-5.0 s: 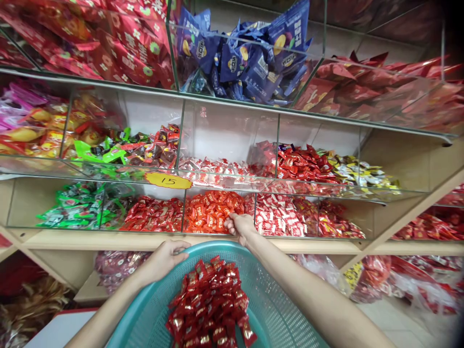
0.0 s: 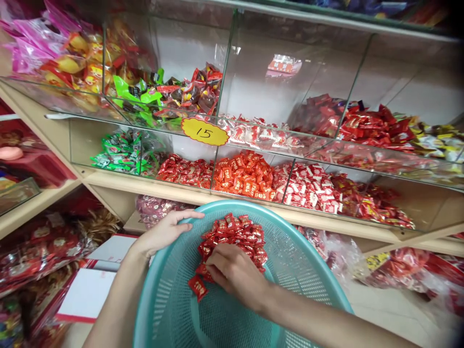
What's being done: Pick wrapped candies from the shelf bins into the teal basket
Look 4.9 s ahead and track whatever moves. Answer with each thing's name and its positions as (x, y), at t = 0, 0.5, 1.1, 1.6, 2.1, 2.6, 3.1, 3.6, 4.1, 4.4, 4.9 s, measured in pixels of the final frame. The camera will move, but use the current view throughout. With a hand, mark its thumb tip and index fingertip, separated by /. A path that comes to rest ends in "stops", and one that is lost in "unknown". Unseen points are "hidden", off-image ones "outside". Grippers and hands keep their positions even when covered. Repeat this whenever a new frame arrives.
teal plastic basket: (239, 288) (237, 279) (239, 266) (237, 268) (236, 272) (240, 278) (238, 279) (240, 270) (240, 267) (239, 266) (239, 270)
orange-red wrapped candy: (207, 270) (193, 286) (198, 280) (198, 280) (198, 280) (198, 280) (198, 280) hidden hidden hidden hidden
orange-red wrapped candy: hidden hidden hidden hidden (247, 183) (256, 182) (198, 267) (196, 282) stops
right hand: (208, 266)/(209, 271) (192, 299)/(200, 299) (240, 182)/(244, 183) (244, 182)/(249, 182) (246, 181)/(247, 186) (254, 181)/(252, 188) (200, 266)/(197, 270) (197, 288)/(200, 283) (248, 170)/(246, 170) (247, 168)/(245, 169) (250, 167)/(249, 168)

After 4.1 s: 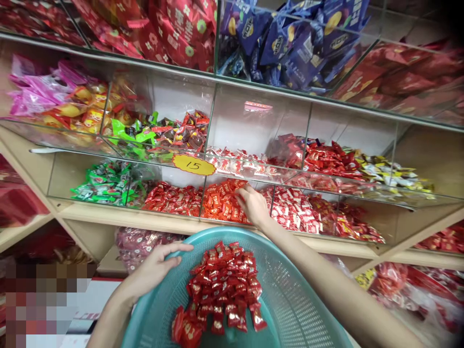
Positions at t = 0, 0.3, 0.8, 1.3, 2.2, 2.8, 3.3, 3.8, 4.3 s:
teal plastic basket: (233, 305) (232, 304) (232, 309) (233, 319) (234, 318) (233, 313) stops
orange-red wrapped candy: hidden hidden (235, 189) (205, 286) (193, 320) (192, 315) (191, 320) stops
right hand: (236, 197)/(234, 197) (235, 194)/(233, 195) (238, 194)/(237, 195) (213, 275)/(208, 280) (200, 322)/(194, 311) (202, 317)/(197, 309) (231, 202)/(227, 201) (227, 202)/(225, 204) (229, 202)/(227, 206)

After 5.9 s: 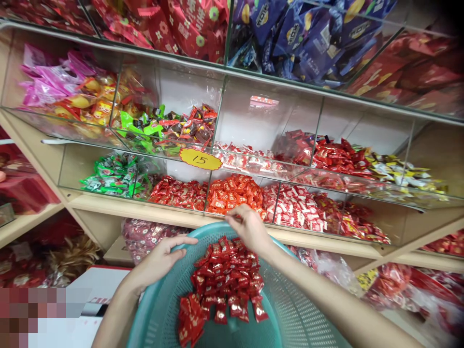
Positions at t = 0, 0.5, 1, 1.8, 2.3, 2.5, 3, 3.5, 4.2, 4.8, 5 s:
teal plastic basket: (236, 303) (236, 302) (237, 304) (236, 309) (235, 311) (235, 308) (237, 306) (236, 303) (236, 308) stops
orange-red wrapped candy: hidden hidden (243, 203) (223, 214) (180, 307) (182, 307) (187, 311) stops
orange-red wrapped candy: hidden hidden hidden hidden hidden hidden hidden hidden (224, 195) (215, 314) (212, 330)
right hand: (229, 218)/(227, 220) (242, 200)/(246, 209) (242, 203)/(242, 208) (226, 215)/(228, 224) (182, 311)/(185, 315) (184, 306)/(187, 313) (221, 202)/(219, 201) (214, 201)/(210, 202) (222, 198)/(223, 201) (215, 303)/(211, 313) (211, 318)/(207, 325)

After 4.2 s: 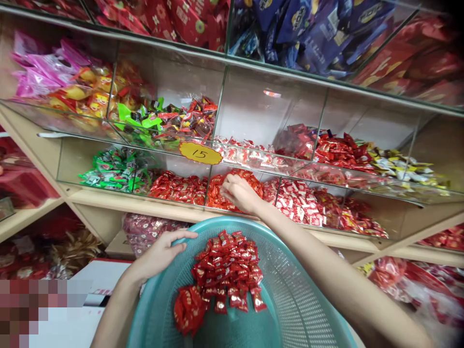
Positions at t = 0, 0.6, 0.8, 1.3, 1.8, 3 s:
teal plastic basket: (236, 299) (235, 303) (234, 302) (234, 295) (233, 289) (235, 291)
orange-red wrapped candy: (223, 189) (215, 305) (212, 320) (209, 311) stops
right hand: (222, 193)/(223, 196) (214, 295)/(211, 304) (211, 309)/(207, 315) (209, 271)/(207, 275) (219, 187)/(213, 185) (230, 188)/(230, 190)

